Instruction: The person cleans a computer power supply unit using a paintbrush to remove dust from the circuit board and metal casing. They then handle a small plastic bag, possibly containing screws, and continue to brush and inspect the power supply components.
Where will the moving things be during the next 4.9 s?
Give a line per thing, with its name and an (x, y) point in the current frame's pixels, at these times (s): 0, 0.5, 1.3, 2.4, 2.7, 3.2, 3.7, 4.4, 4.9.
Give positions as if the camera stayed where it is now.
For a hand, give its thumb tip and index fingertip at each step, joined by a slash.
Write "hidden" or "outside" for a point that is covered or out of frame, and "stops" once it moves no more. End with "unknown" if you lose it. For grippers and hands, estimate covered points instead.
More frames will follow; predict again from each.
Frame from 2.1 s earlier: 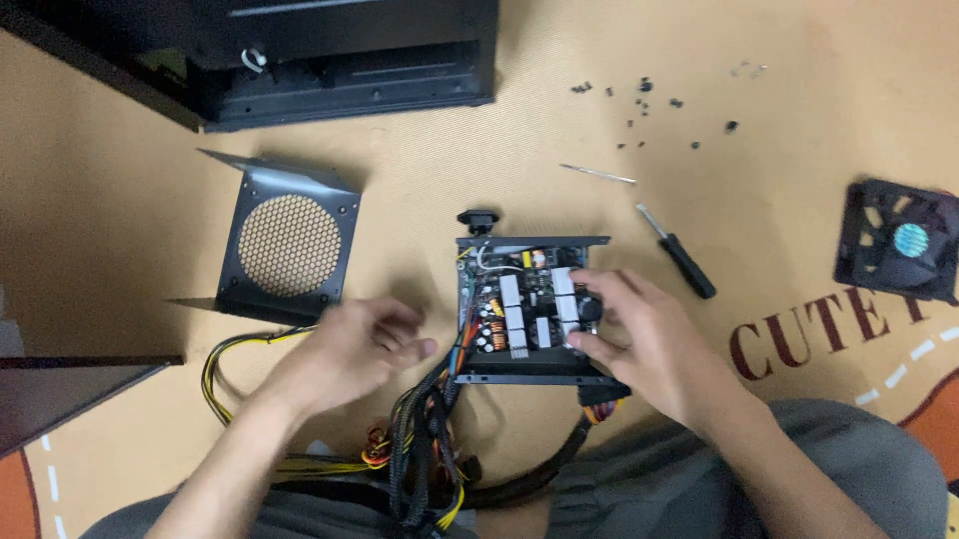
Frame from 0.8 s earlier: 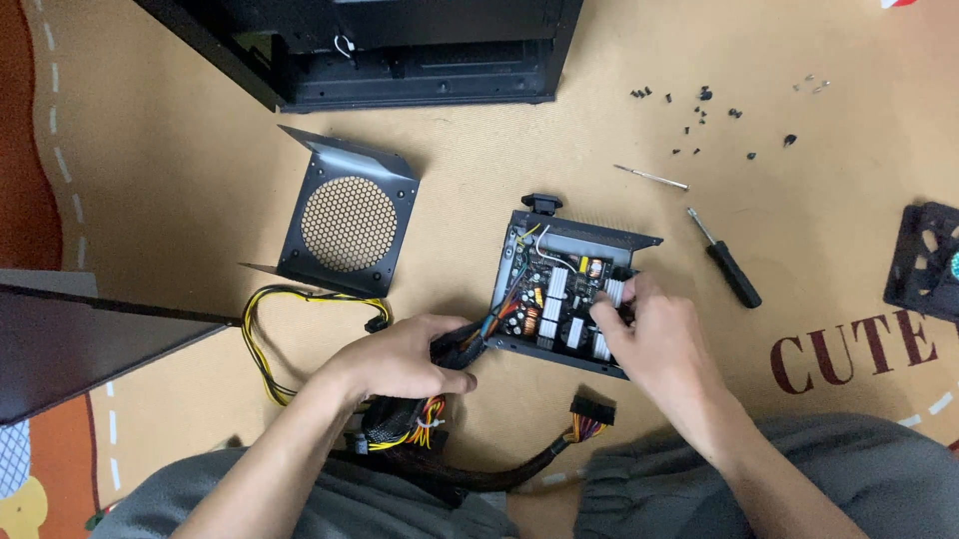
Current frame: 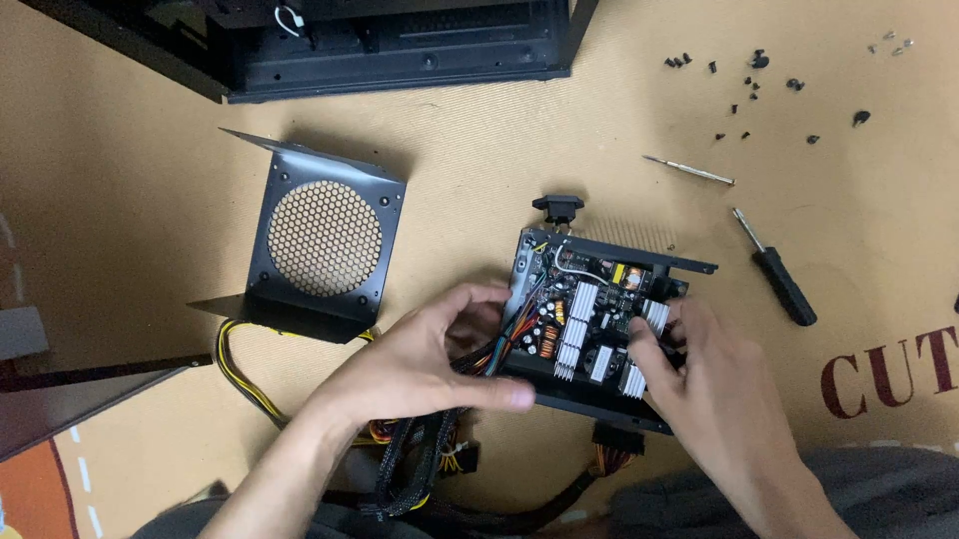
clear plastic sheet: hidden hidden hidden (695, 349) (683, 346) (691, 351) (675, 345) (667, 342) (668, 339)
left hand: (524, 398)/(523, 304) (530, 352)/(519, 325) (569, 350)/(548, 295) (604, 381)/(649, 296) (589, 387)/(644, 298) (589, 384)/(643, 299) (594, 386)/(648, 299) (595, 388)/(649, 301) (589, 380)/(640, 293)
right hand: (637, 334)/(660, 333) (627, 326)/(646, 318) (695, 356)/(713, 340) (711, 347)/(684, 346) (705, 338)/(673, 324) (703, 347)/(708, 369) (727, 356)/(672, 320) (708, 336)/(677, 324) (721, 356)/(661, 316)

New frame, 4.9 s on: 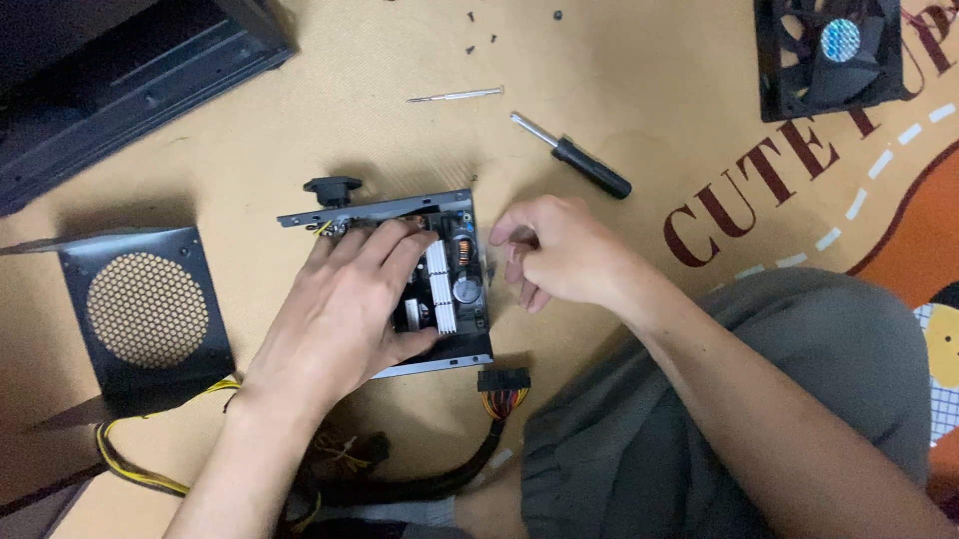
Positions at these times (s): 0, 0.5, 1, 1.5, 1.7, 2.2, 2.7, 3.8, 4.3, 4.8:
clear plastic sheet: (499, 269) (495, 277) (498, 286) (491, 287) (484, 274) (477, 276) (491, 271) (493, 273) (484, 272) (488, 267)
left hand: (429, 342)/(432, 242) (275, 355)/(267, 290) (365, 339)/(327, 328) (337, 353)/(318, 343) (336, 355)/(320, 345) (349, 356)/(333, 340) (347, 368)/(335, 347) (334, 370)/(322, 338) (332, 372)/(318, 341) (340, 375)/(319, 346)
right hand: (546, 266)/(489, 250) (478, 241)/(474, 259) (483, 252)/(468, 247) (466, 246)/(451, 258) (478, 209)/(446, 244) (454, 175)/(443, 241) (495, 173)/(440, 244) (502, 200)/(456, 243) (492, 204)/(453, 239) (494, 211)/(458, 241)

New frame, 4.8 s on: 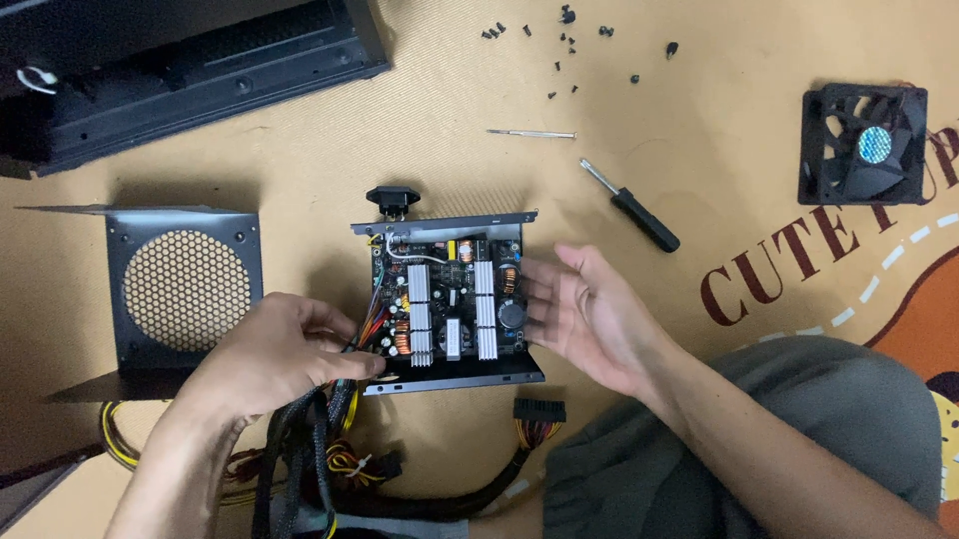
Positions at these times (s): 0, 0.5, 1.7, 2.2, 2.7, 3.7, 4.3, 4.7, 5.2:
clear plastic sheet: (539, 296) (538, 294) (534, 292) (532, 293) (532, 294) (535, 298) (536, 294) (535, 321) (532, 362)
left hand: (382, 382)/(357, 350) (381, 383)/(357, 349) (376, 382)/(357, 351) (375, 380)/(354, 348) (375, 378)/(350, 347) (382, 382)/(363, 354) (372, 373)/(358, 347) (478, 471)/(468, 440) (413, 362)/(354, 343)
right hand: (562, 245)/(507, 267) (551, 240)/(508, 266) (544, 259)/(515, 254) (540, 258)/(514, 254) (541, 260)/(522, 257) (543, 284)/(514, 271) (535, 275)/(521, 261) (474, 241)/(466, 189) (517, 257)/(514, 251)

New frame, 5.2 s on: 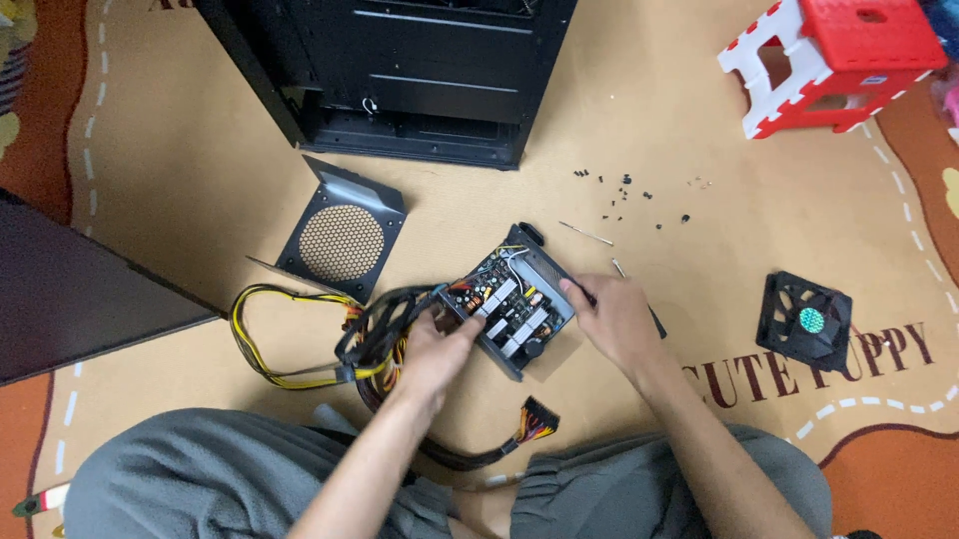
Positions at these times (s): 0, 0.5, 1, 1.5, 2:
clear plastic sheet: (554, 356) (481, 380) stops
left hand: (483, 321)/(436, 312) (485, 290)/(468, 269) (443, 302)/(449, 314) (476, 325)/(464, 312) (479, 332)/(463, 313)
right hand: (567, 285)/(563, 287) (558, 350)/(563, 371) (524, 378)/(533, 345) (519, 398)/(523, 347) (509, 369)/(504, 331)

